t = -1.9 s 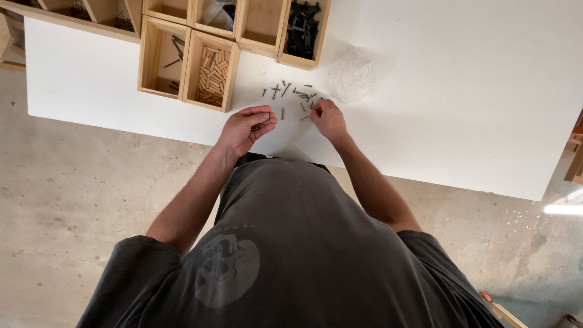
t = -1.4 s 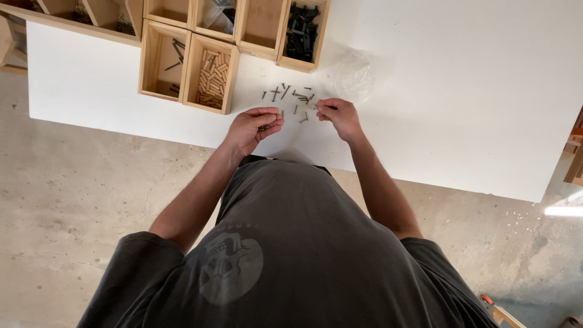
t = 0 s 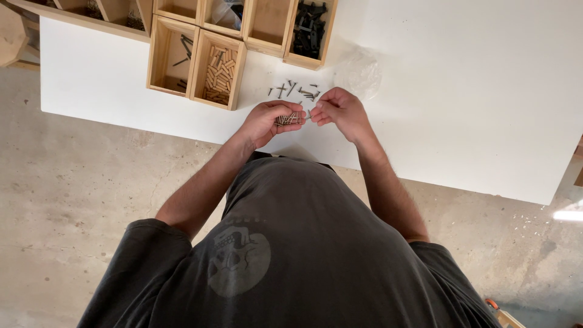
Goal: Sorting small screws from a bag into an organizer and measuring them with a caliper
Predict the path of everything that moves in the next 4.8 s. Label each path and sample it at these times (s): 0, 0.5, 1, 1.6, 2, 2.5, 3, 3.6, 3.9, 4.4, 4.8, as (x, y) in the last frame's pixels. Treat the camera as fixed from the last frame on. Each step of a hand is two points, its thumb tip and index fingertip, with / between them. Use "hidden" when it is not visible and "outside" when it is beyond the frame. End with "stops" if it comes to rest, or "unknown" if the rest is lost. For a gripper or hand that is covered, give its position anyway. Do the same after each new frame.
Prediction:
small metal screw: hidden hidden hidden hidden hidden (321, 99) (316, 99) (308, 113) (303, 113) (304, 111) hidden
left hand: (292, 111)/(301, 108) (284, 119)/(284, 110) (276, 123)/(274, 114) (273, 122)/(273, 114) (271, 119)/(271, 110) (269, 116)/(268, 106) (294, 113)/(294, 103) (297, 108)/(303, 103) (294, 106)/(301, 102) (297, 108)/(302, 99) (295, 116)/(296, 103)
right hand: (319, 105)/(319, 104) (315, 126)/(316, 123) (314, 117)/(316, 112) (307, 109)/(309, 107) (310, 107)/(309, 103) (323, 95)/(322, 91) (324, 104)/(318, 99) (310, 119)/(309, 110) (306, 115)/(305, 105) (307, 112)/(304, 102) (301, 115)/(298, 105)

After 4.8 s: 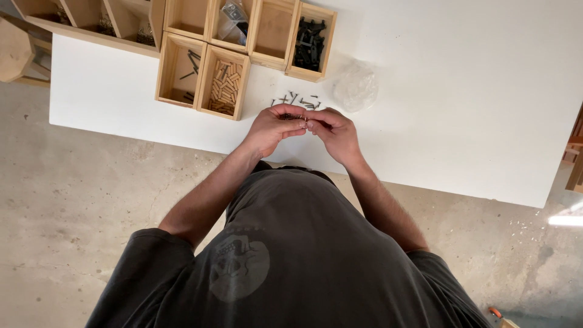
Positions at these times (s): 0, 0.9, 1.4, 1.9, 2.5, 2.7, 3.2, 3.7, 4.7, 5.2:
bunch of small screws: (291, 118) (251, 192) (214, 243) (117, 276) (67, 276) hidden hidden hidden hidden hidden
black and orange spring clamp: hidden hidden hidden hidden hidden hidden hidden hidden (94, 90) (82, 85)
left hand: (304, 123)/(303, 111) (256, 187)/(260, 176) (221, 243)/(218, 226) (122, 278)/(119, 258) (66, 268)/(67, 257) (65, 234)/(71, 236) (86, 98)/(97, 106) (68, 92)/(79, 97) (113, 129)/(121, 128) (148, 141)/(152, 142)
right hand: (309, 122)/(307, 113) (261, 194)/(259, 182) (226, 248)/(214, 232) (134, 276)/(118, 263) (149, 171)/(152, 168) (195, 128)/(199, 126) (200, 117)/(203, 118) (177, 130)/(180, 132) (92, 102)/(74, 79) (63, 88)/(70, 81)

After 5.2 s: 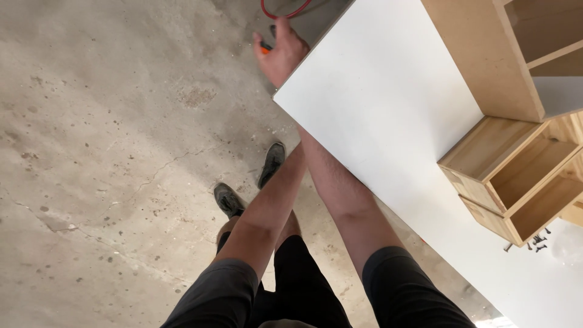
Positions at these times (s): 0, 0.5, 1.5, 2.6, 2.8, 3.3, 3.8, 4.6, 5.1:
black and orange spring clamp: (271, 44) (224, 192) (404, 89) stops
wooden tool drawer with red edge: hidden (354, 197) (349, 245) (388, 215) hidden hidden hidden hidden hidden
metal caliper: hidden hidden (347, 216) outside outside outside outside outside outside
left hand: (276, 149)/(276, 150) (273, 184)/(273, 188) (268, 273)/(265, 279) (353, 211)/(347, 203) (373, 200)/(365, 189) (390, 213)/(371, 203) outside outside outside
right hand: (252, 38)/(272, 35) (179, 200)/(225, 93) (350, 233)/(355, 224) outside outside outside outside outside outside

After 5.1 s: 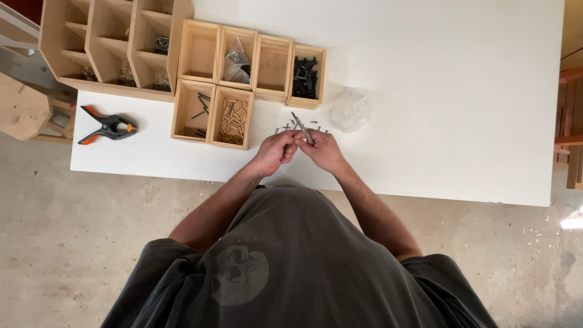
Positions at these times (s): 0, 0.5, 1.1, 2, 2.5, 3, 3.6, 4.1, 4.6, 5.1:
metal caliper: (304, 130) (318, 128) (302, 128) (312, 115) (312, 116) (308, 110) stops
small metal screw: hidden hidden hidden (295, 124) (295, 121) (290, 113) (287, 111) (285, 109) (284, 112) (285, 116)
left hand: (292, 139)/(303, 138) (294, 140)/(306, 123) (305, 147)/(302, 147) (294, 128)/(291, 128) (297, 125)/(294, 125) (293, 117)/(292, 115) (291, 115)/(290, 114) (289, 112)/(288, 115) (287, 116)/(285, 118) (290, 121)/(290, 118)
right hand: (298, 141)/(298, 139) (303, 134)/(300, 133) (299, 140)/(303, 143) (315, 128)/(319, 116) (316, 129)/(326, 118) (314, 122)/(323, 113) (313, 119)/(321, 108) stops

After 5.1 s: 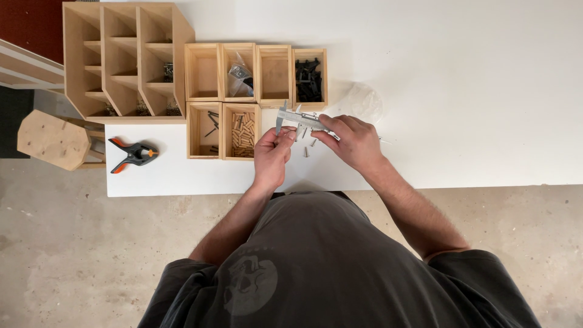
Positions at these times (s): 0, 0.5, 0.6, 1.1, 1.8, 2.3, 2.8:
metal caliper: (307, 121) (306, 124) (306, 124) (306, 124) (337, 111) (378, 154) (370, 146)
left hand: (293, 133)/(293, 131) (296, 139)/(296, 132) (297, 139)/(296, 133) (296, 138)/(296, 133) (284, 146)/(285, 148) (293, 163)/(299, 160) (301, 165)/(305, 163)
right hand: (315, 131)/(321, 118) (320, 133)/(326, 120) (320, 133)/(327, 121) (320, 133)/(326, 121) (344, 130)/(352, 120) (375, 159)/(392, 161) (377, 152)/(382, 147)

